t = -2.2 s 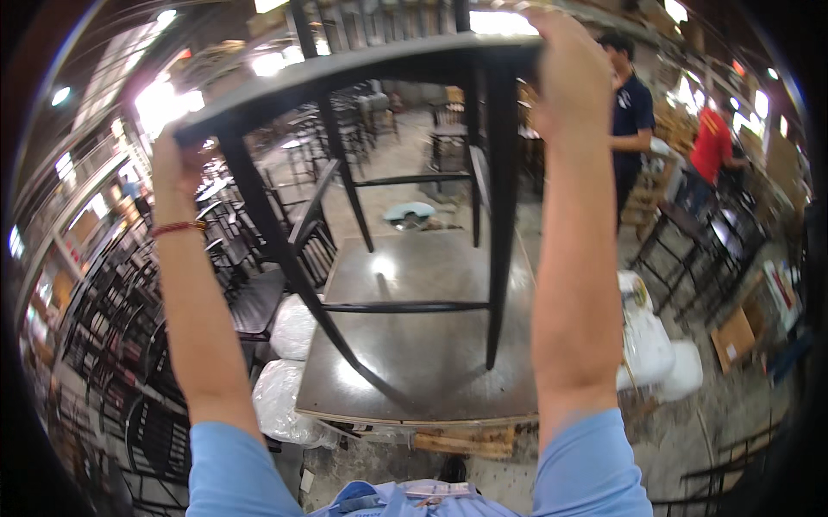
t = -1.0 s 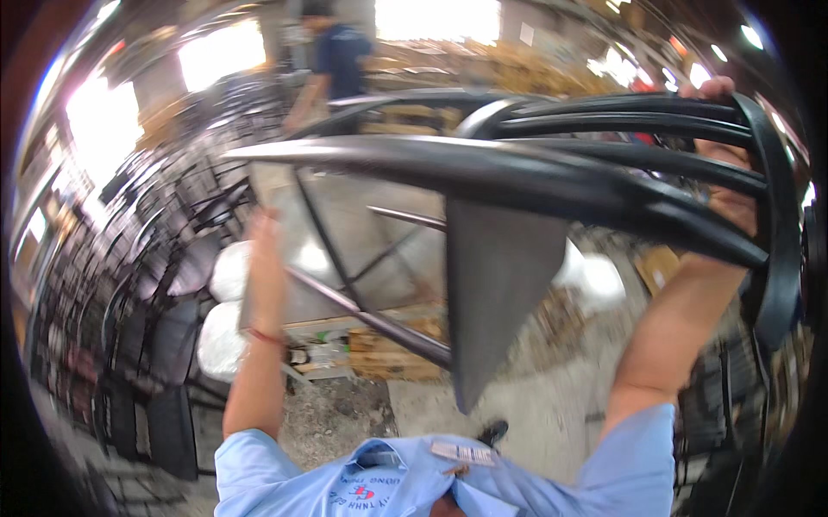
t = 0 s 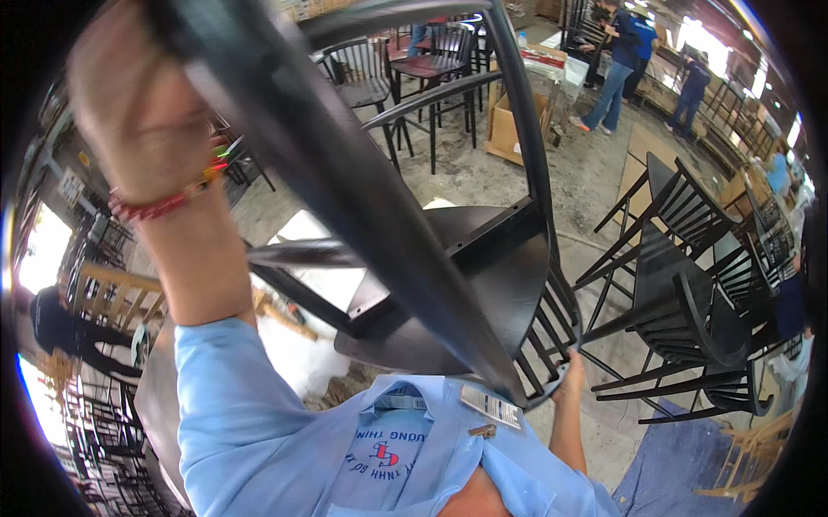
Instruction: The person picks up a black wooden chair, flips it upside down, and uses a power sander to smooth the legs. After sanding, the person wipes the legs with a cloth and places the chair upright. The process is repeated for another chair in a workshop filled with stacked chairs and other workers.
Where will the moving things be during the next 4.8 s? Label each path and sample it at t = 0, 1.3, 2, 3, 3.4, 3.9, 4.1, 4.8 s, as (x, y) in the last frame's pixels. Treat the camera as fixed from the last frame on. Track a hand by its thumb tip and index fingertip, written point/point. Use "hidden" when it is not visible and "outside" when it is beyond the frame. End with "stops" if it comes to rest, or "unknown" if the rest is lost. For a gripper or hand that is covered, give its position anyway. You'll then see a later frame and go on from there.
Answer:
black wooden slat-back chair: (440, 258) (431, 205) (431, 214) stops
power sander with yellow disc: hidden (303, 230) (280, 265) (499, 333) (571, 238) (557, 32) (489, 15) (491, 22)
right hand: (575, 346)/(568, 351) (526, 178)/(537, 171) (504, 329)/(505, 331) (527, 319)/(515, 331) (617, 243)/(599, 240) (624, 47)/(639, 46) (560, 36)/(582, 29) (547, 27)/(571, 26)

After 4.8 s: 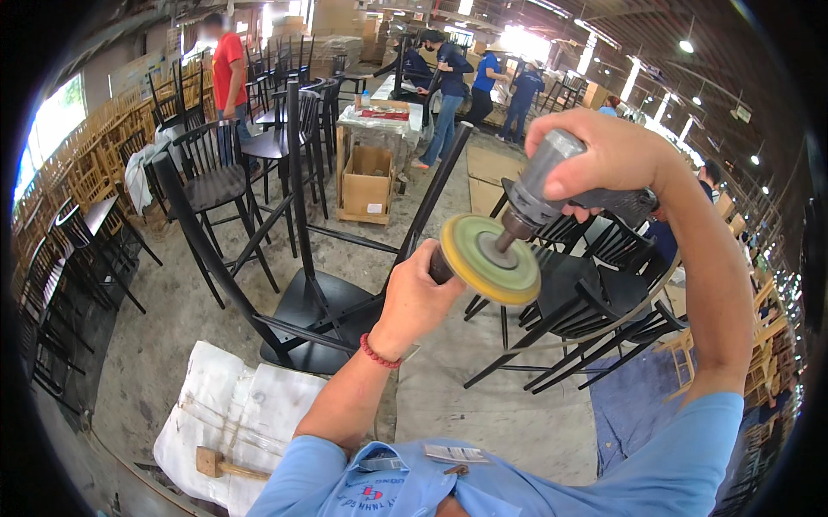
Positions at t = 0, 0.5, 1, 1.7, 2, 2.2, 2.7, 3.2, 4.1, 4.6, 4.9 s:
power sander with yellow disc: (537, 200) (533, 191) (531, 191) (509, 164) (554, 110) (563, 99) (506, 99) (502, 94) (574, 129) (567, 132) (548, 121)
left hand: (471, 269)/(456, 251) (466, 268)/(453, 254) (468, 269)/(454, 254) (462, 272)/(443, 258) (490, 325)/(490, 315) (487, 264)/(483, 255) (470, 147)/(457, 145) (462, 152)/(452, 149) (472, 125)/(463, 132) (461, 126)/(465, 135) (370, 121)/(368, 127)
right hand: (556, 188)/(547, 162) (544, 173)/(536, 149) (539, 177)/(534, 154) (511, 150)/(512, 135) (564, 98)/(551, 89) (572, 86)/(562, 82) (508, 96)/(499, 89) (501, 92)/(491, 80) (579, 141)/(568, 132) (578, 139)/(569, 130) (564, 125)/(560, 118)

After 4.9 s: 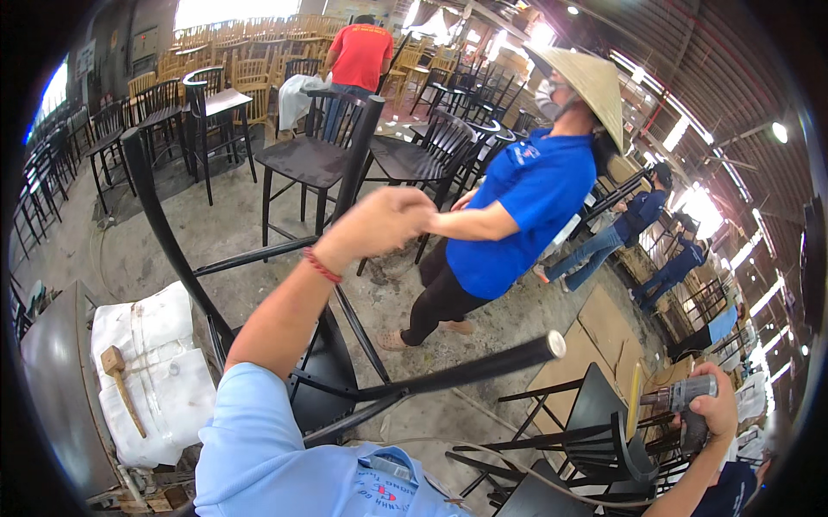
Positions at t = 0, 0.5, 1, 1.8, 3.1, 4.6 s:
power sander with yellow disc: (679, 398) (636, 244) (457, 72) (432, 69) (448, 79) (143, 70)
left hand: (429, 213)/(427, 219) (390, 120)/(378, 120) (390, 123)/(381, 121) (387, 125)/(377, 123) (392, 131)/(381, 130) (177, 154)/(182, 155)
right hand: (692, 403)/(698, 377) (651, 233)/(652, 222) (451, 56)/(460, 59) (423, 57)/(433, 60) (439, 69)/(450, 64) (129, 59)/(158, 54)

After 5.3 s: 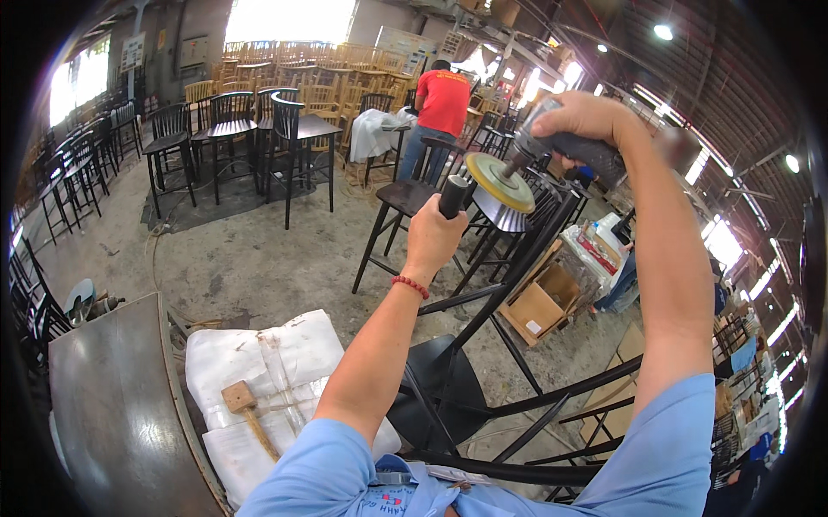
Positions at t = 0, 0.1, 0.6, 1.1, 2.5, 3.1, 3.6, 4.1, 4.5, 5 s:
power sander with yellow disc: (537, 145) (525, 141) (521, 140) (509, 145) (669, 492) outside (300, 404) stops
left hand: (463, 210)/(449, 213) (468, 213)/(456, 216) (466, 215)/(456, 214) (466, 213)/(453, 213) (409, 446)/(406, 439) (262, 500)/(260, 495) outside outside outside outside/(517, 516)
right hand: (536, 130)/(539, 133) (525, 128)/(532, 127) (519, 126)/(527, 129) (504, 132)/(510, 128) (691, 485)/(692, 471) outside (290, 374)/(309, 373) (355, 490)/(353, 478) outside outside

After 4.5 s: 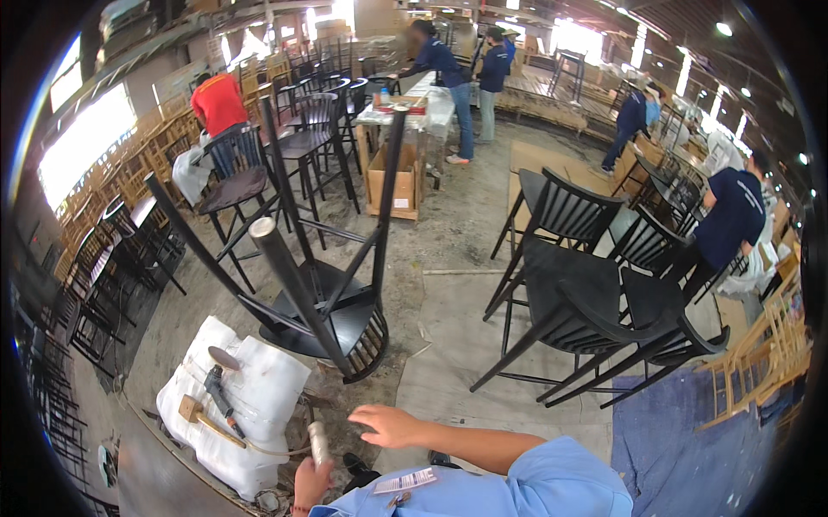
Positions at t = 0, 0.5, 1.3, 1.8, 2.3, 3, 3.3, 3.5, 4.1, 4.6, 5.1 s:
rolled whitish cloth applicator: (318, 443) (426, 309) (282, 165) (290, 149) (375, 113) (419, 83) (423, 88) (431, 87) (313, 72) (266, 77) (269, 76)
left hand: (328, 463)/(327, 471) (330, 358)/(321, 344) (319, 240)/(307, 229) (323, 242)/(312, 234) (325, 257)/(314, 251) (310, 290)/(293, 269) (305, 286)/(301, 269) (314, 289)/(301, 265) (318, 279)/(303, 269) (315, 269)/(299, 270) (311, 258)/(296, 255)
right hand: (365, 438)/(352, 419) (407, 327)/(409, 310) (265, 194)/(281, 175) (275, 177)/(292, 156) (358, 125)/(365, 121) (408, 92)/(414, 91) (411, 97)/(419, 93) (419, 92)/(427, 89) (300, 82)/(305, 81) (259, 85)/(268, 74) (264, 86)/(267, 83)

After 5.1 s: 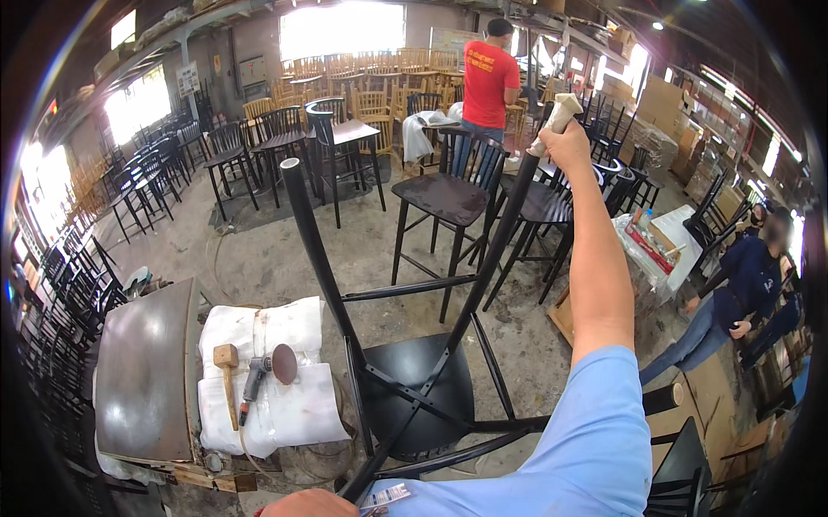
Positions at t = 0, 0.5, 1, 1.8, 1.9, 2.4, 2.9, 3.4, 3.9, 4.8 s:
rolled whitish cloth applicator: (554, 124) (474, 97) (306, 110) (304, 115) (305, 119) (537, 150) (307, 333) (260, 421) (215, 461) hidden
left hand: outside outside outside outside outside outside (280, 395)/(308, 397) (263, 438)/(261, 428) (220, 469)/(213, 469) (291, 514)/(283, 497)
right hand: (541, 134)/(547, 131) (457, 107)/(467, 104) (291, 128)/(308, 119) (288, 138)/(301, 127) (292, 132)/(306, 119) (519, 146)/(540, 148) (319, 354)/(317, 326) (357, 383)/(353, 354) (481, 475)/(489, 466) outside

